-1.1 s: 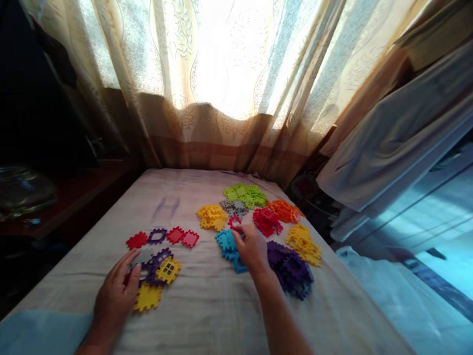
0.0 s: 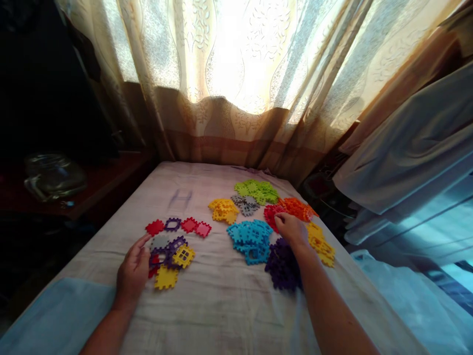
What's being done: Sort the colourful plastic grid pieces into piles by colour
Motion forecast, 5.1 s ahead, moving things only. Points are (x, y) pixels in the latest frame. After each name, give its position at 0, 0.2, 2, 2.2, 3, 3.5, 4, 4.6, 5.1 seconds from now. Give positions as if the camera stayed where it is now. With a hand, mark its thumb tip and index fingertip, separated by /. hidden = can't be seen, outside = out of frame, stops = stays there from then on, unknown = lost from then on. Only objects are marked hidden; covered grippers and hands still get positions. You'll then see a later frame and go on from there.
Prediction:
pink solid grid piece: (202, 229) (202, 229) (290, 211) hidden hidden hidden hidden hidden hidden
pinkish-red solid grid piece: (189, 225) (189, 225) (189, 225) (189, 225) (186, 223) (221, 206) (266, 210) hidden hidden
right hand: (276, 218)/(273, 218) (243, 224)/(240, 223) (291, 210)/(286, 212) (271, 207)/(267, 206) (184, 232)/(193, 227) (227, 209)/(228, 215) (270, 210)/(269, 212) (244, 207)/(243, 209) (153, 236)/(158, 223)

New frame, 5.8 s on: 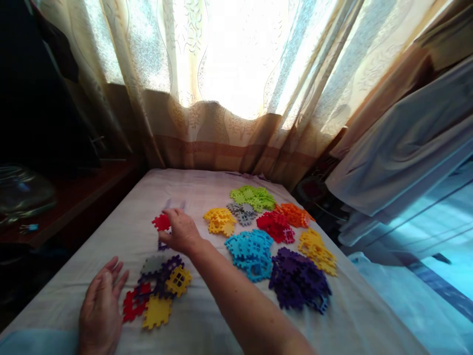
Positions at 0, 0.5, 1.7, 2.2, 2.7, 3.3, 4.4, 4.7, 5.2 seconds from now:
red window grid piece: (135, 304) (135, 304) (135, 304) (135, 304) (186, 267) hidden hidden hidden hidden
yellow window grid piece: (178, 281) (178, 281) (178, 281) (178, 281) (178, 281) (178, 281) (212, 269) (220, 287) (220, 256)
left hand: (107, 270)/(118, 262) (117, 267)/(119, 263) (121, 269)/(144, 252) (113, 271)/(140, 254) (110, 266)/(139, 254) (121, 259)/(142, 254) (192, 297)/(187, 274) (196, 307)/(195, 279) (214, 255)/(213, 254)

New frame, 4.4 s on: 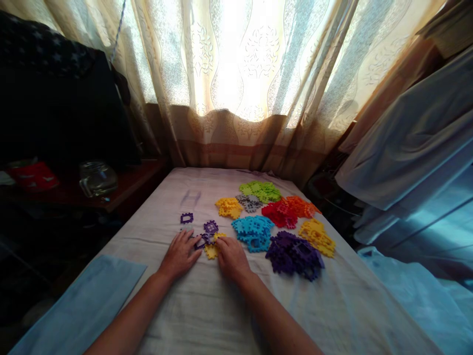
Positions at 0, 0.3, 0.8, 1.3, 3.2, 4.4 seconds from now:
yellow window grid piece: (220, 238) (228, 246) (234, 221) (225, 201) hidden hidden
yellow solid grid piece: (211, 251) (211, 251) (211, 251) (211, 251) (216, 216) (218, 218)
left hand: (203, 252)/(201, 238) (206, 256)/(206, 240) (220, 226)/(220, 227) (214, 207)/(215, 206) (221, 200)/(217, 199) (218, 213)/(221, 211)
right hand: (221, 253)/(214, 243) (228, 254)/(223, 251) (240, 246)/(236, 237) (238, 250)/(230, 245) stops

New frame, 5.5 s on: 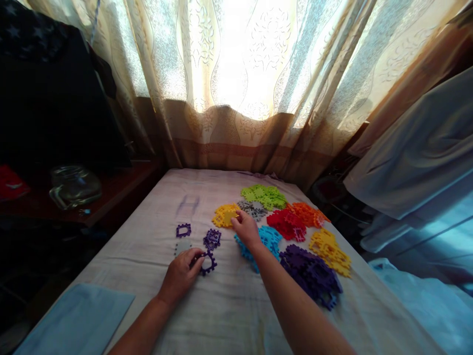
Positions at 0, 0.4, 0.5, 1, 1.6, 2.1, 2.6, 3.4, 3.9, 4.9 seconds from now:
purple open frame piece: (208, 262) (208, 262) (208, 263) (298, 250) hidden hidden hidden hidden hidden hidden
purple open frame piece: (211, 242) (211, 242) (211, 242) (211, 242) (211, 242) (211, 242) (212, 249) (229, 281) (290, 276) hidden
purple window grid piece: (213, 236) (213, 236) (213, 236) (213, 236) (213, 236) (213, 236) (213, 236) (213, 236) (207, 257) (226, 268)
left hand: (203, 259)/(204, 255) (202, 258)/(204, 254) (203, 258)/(204, 254) (203, 258)/(204, 251) (204, 259)/(204, 254) (206, 255)/(208, 245) (213, 259)/(213, 251) (223, 280)/(226, 273) (208, 267)/(208, 251) (223, 278)/(221, 264)
right hand: (234, 220)/(233, 212) (221, 243)/(217, 242) (216, 255)/(212, 253) (304, 247)/(300, 246) (329, 257)/(324, 256) (325, 249)/(319, 247) (320, 246)/(313, 246) (239, 278)/(234, 282) (297, 278)/(291, 282) (266, 277)/(255, 261)

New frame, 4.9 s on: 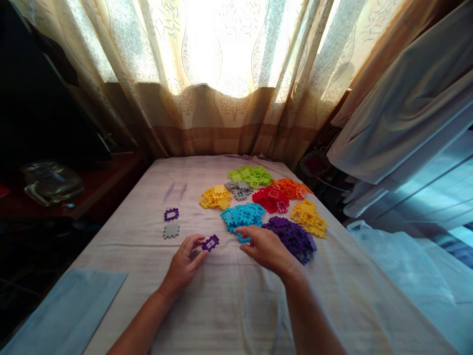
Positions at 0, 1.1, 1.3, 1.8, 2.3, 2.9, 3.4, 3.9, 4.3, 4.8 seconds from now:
purple open frame piece: (171, 214) (171, 214) (171, 214) (171, 214) (171, 214) (201, 216) (269, 235) (278, 221) hidden hidden
purple window grid piece: (211, 243) (246, 256) (245, 255) (249, 243) (274, 239) hidden hidden hidden hidden hidden
left hand: (205, 250)/(204, 240) (207, 252)/(211, 244) (207, 252)/(211, 244) (196, 247)/(201, 239) (165, 219)/(168, 214) (194, 225)/(196, 223) (271, 228)/(270, 232) (281, 224)/(279, 225) (247, 226)/(247, 225) (165, 240)/(160, 229)
right hand: (243, 245)/(234, 233) (248, 266)/(246, 253) (250, 260)/(245, 250) (255, 244)/(253, 247) (277, 237)/(272, 234) (298, 210)/(292, 210) (314, 210)/(306, 210) (315, 208)/(308, 209) (317, 208)/(309, 209) (303, 211)/(299, 210)

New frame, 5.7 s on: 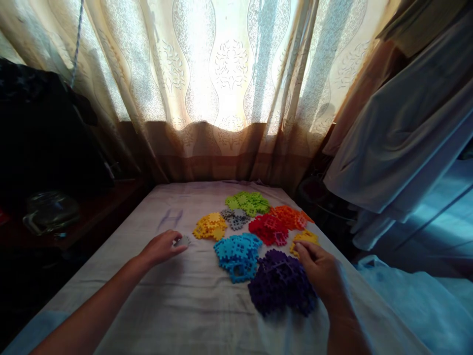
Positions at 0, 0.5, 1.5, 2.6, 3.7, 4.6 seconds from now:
grey solid grid piece: (183, 242) (233, 213) hidden hidden hidden hidden
left hand: (186, 247)/(183, 241) (235, 216)/(231, 210) (175, 283)/(180, 275) (165, 308)/(172, 300) (217, 292)/(223, 276) (261, 261)/(260, 244)
right hand: (296, 245)/(292, 245) (298, 244)/(293, 245) (252, 255)/(249, 252) (228, 307)/(219, 303) (296, 272)/(295, 261) (299, 273)/(298, 262)

